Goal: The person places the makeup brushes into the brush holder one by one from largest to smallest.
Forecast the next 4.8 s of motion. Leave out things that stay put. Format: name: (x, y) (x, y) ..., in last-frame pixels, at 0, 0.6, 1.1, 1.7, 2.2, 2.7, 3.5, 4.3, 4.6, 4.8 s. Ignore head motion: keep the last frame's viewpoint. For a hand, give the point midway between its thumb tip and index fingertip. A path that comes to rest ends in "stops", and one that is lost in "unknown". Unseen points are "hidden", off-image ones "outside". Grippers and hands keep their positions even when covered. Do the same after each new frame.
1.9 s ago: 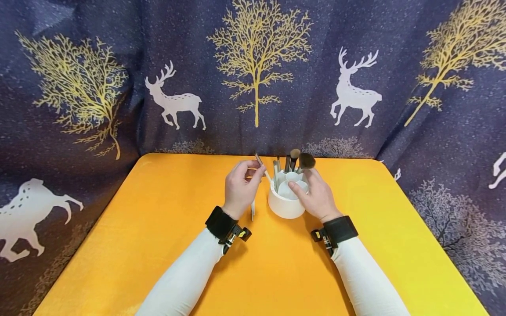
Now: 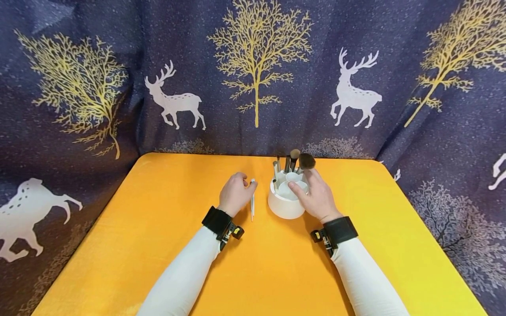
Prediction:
thin makeup brush with black ferrule: (251, 201) (251, 200) (252, 200) (251, 200) (252, 199) (251, 199) (252, 198) (253, 192) (254, 187) (256, 184)
left hand: (251, 179) (251, 195) (251, 198) (251, 199) (250, 199) (250, 199) (249, 199) (252, 187) (253, 182) (255, 179)

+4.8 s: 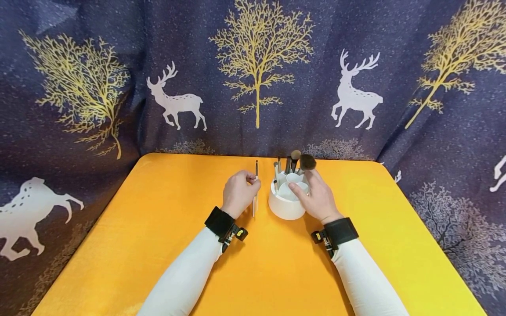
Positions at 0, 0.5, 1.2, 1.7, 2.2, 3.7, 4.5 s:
thin makeup brush with black ferrule: (257, 184) (261, 179) (263, 174) (264, 172) (268, 174) (275, 187) (275, 187)
left hand: (256, 180) (260, 174) (260, 170) (262, 169) (266, 171) (253, 171) (254, 189)

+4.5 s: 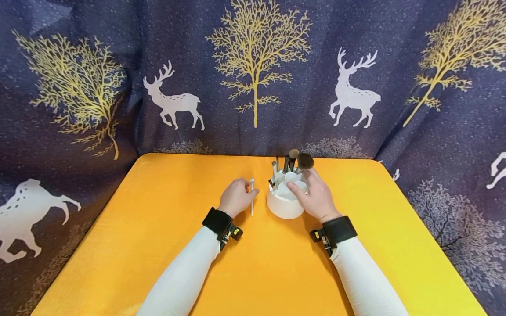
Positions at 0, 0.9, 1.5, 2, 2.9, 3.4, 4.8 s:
small all-white makeup brush: (252, 198) (252, 197) (250, 197) (248, 196) (250, 185) (253, 177) (262, 171)
left hand: (253, 189) (252, 199) (250, 200) (247, 200) (250, 188) (252, 180) (264, 173)

